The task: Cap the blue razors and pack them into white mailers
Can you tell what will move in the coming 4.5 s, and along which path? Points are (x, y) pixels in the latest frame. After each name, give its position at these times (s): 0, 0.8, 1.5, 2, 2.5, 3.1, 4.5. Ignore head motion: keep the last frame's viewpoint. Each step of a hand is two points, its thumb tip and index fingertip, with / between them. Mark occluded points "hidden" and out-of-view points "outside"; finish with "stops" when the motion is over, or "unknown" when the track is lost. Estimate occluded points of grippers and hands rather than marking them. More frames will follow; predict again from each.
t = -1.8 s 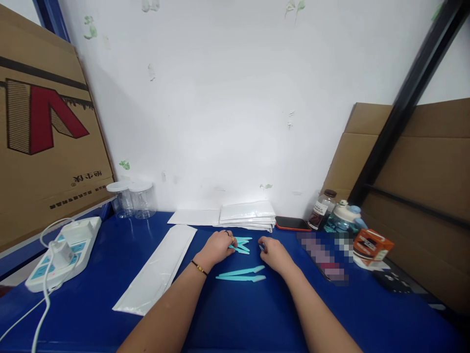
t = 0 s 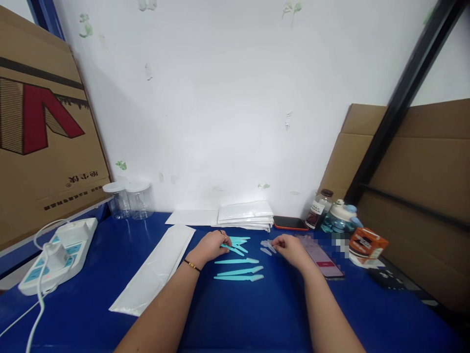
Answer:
blue razor: (232, 248) (239, 253) (241, 255) (239, 260) stops
blue razor: hidden hidden hidden (235, 247) (242, 249) (239, 243) (239, 257)
left hand: (227, 250)/(230, 247) (234, 253)/(235, 254) (237, 254)/(237, 255) (231, 247)/(233, 244) (237, 249)/(237, 251) (236, 246)/(235, 246) (236, 248)/(234, 253)
right hand: (275, 246)/(272, 246) (261, 254)/(257, 254) (254, 256)/(250, 258) (274, 245)/(271, 245) (263, 246)/(263, 248) (260, 247)/(262, 245) (266, 249)/(262, 252)

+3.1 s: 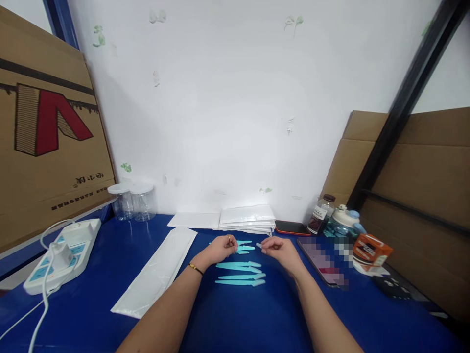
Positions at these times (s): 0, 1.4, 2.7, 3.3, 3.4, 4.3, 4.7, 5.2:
blue razor: (241, 247) (241, 261) stops
blue razor: hidden hidden (235, 246) (237, 252) stops
blue razor: hidden hidden hidden hidden hidden (231, 243) (232, 241) (245, 243)
clear razor cap: hidden hidden hidden hidden hidden (269, 245) (273, 253) (269, 238)
left hand: (237, 250)/(237, 250) (237, 252)/(235, 257) (231, 248)/(233, 245) (232, 252)/(232, 252) (235, 252)/(234, 253) (223, 244)/(223, 242) (225, 240)/(225, 241) (238, 244)/(237, 246)
right hand: (261, 251)/(264, 249) (268, 254)/(264, 256) (275, 246)/(270, 244) (264, 257)/(261, 256) (263, 257)/(258, 255) (277, 247)/(272, 244) (280, 256)/(275, 255) (269, 238)/(271, 238)

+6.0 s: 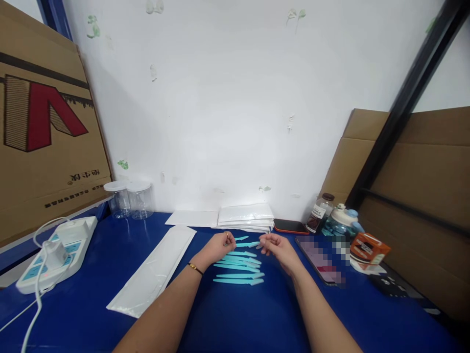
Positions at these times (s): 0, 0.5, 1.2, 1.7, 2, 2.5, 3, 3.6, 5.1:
white bubble mailer: (154, 271) (154, 271) (154, 271) (154, 271) (154, 271) (154, 271) (154, 271) (154, 271) (190, 270)
bunch of blue razors: hidden hidden hidden hidden (240, 266) (245, 263) (249, 245) (241, 279) (307, 283)
blue razor: (239, 238) (235, 244) (244, 242) (246, 246) (243, 251) hidden hidden hidden hidden
clear razor cap: (258, 247) (259, 250) (264, 238) (260, 244) (254, 250) hidden hidden hidden hidden
left hand: (235, 246)/(233, 247) (226, 243)/(227, 244) (233, 243)/(232, 245) (236, 248)/(235, 249) (241, 261)/(239, 240) (242, 275)/(242, 257) (244, 255)/(246, 246) (251, 270)/(251, 265) (189, 285)/(204, 257)
right hand: (262, 241)/(262, 241) (266, 251)/(261, 250) (262, 239)/(266, 239) (257, 246)/(261, 245) (257, 250)/(256, 248) (261, 241)/(259, 239) (268, 227)/(257, 222) (227, 246)/(225, 253) (299, 252)/(291, 255)

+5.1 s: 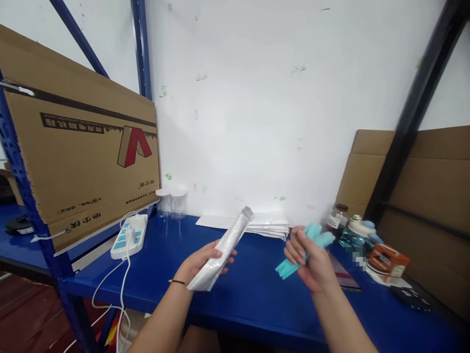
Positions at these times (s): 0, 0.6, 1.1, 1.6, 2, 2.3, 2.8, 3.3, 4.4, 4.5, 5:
white bubble mailer: (222, 250) (249, 286) (252, 285) (247, 288) (244, 295) (260, 299) (268, 290) (258, 212) (266, 210) stops
white bubble mailer: (217, 222) (217, 222) (217, 222) (217, 222) (217, 222) (217, 222) (217, 222) (217, 222) (236, 251) (244, 252) (252, 234)
bunch of blue razors: (304, 251) (295, 227) hidden hidden hidden hidden hidden hidden hidden hidden hidden
left hand: (223, 257)/(231, 243) (238, 287)/(270, 293) (240, 272)/(273, 291) (243, 261)/(273, 276) (249, 264)/(275, 288) (253, 240)/(267, 259) (275, 260)/(273, 267) (228, 231)/(226, 225) (243, 264)/(241, 235) (238, 267)/(247, 237) (256, 233)/(263, 233)
right hand: (299, 231)/(294, 235) (291, 208)/(287, 215) (275, 216)/(266, 214) (277, 252)/(271, 234) (283, 264)/(272, 261) (287, 273)/(275, 272) (270, 256)/(264, 256) (274, 204)/(274, 207) (264, 242)/(260, 228) (276, 246)/(275, 232) (279, 252)/(268, 248)

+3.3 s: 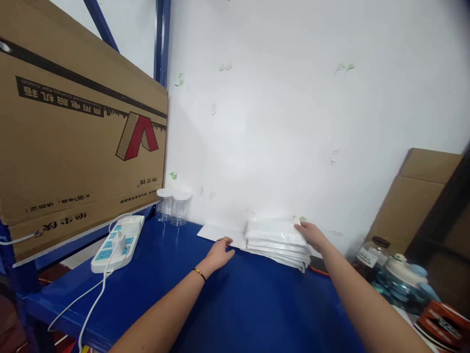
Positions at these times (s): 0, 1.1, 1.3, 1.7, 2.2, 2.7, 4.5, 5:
white bubble mailer: (275, 232) (305, 245) (305, 245) (305, 245) (305, 245) (305, 245) (278, 232) (254, 225)
white bubble mailer: (222, 235) (252, 290) (265, 296) (280, 272) (269, 264) (228, 258) (196, 276) (196, 276)
stack of white mailers: (277, 250) (277, 250) (277, 250) (277, 250) (277, 250) (277, 250) (276, 245) (252, 240)
bunch of blue razors: hidden hidden hidden hidden (301, 319) (286, 311) stops
left hand: (236, 252)/(233, 242) (259, 310)/(255, 264) (251, 312)/(264, 269) (282, 272)/(290, 271) (276, 276)/(283, 258) (220, 269)/(235, 248) (247, 226)/(244, 231) unknown
right hand: (295, 225)/(294, 229) (288, 281)/(281, 258) (304, 290)/(301, 268) (304, 294)/(290, 287) (294, 285)/(291, 298) (304, 286)/(302, 301) (313, 254)/(308, 250) (280, 245)/(271, 243)

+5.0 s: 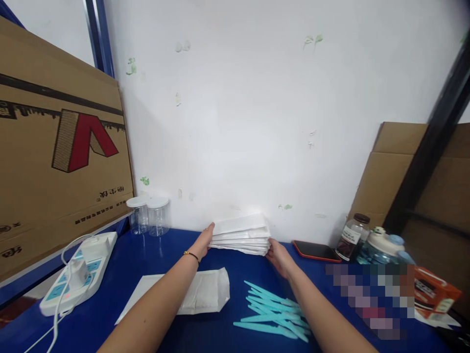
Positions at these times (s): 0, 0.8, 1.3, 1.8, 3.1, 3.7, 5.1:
white bubble mailer: (239, 224) (216, 220) stops
stack of white mailers: (239, 238) (219, 235) stops
blue razor: hidden hidden (275, 293) (264, 280) (265, 276) stops
clear razor cap: hidden hidden (290, 295) (291, 283) (286, 273) stops
right hand: (268, 239)/(259, 238) (290, 297)/(289, 296) (284, 294)/(284, 296) (297, 285)/(297, 286) (301, 296)/(303, 294) (286, 299)/(288, 296) (290, 322)/(293, 316)

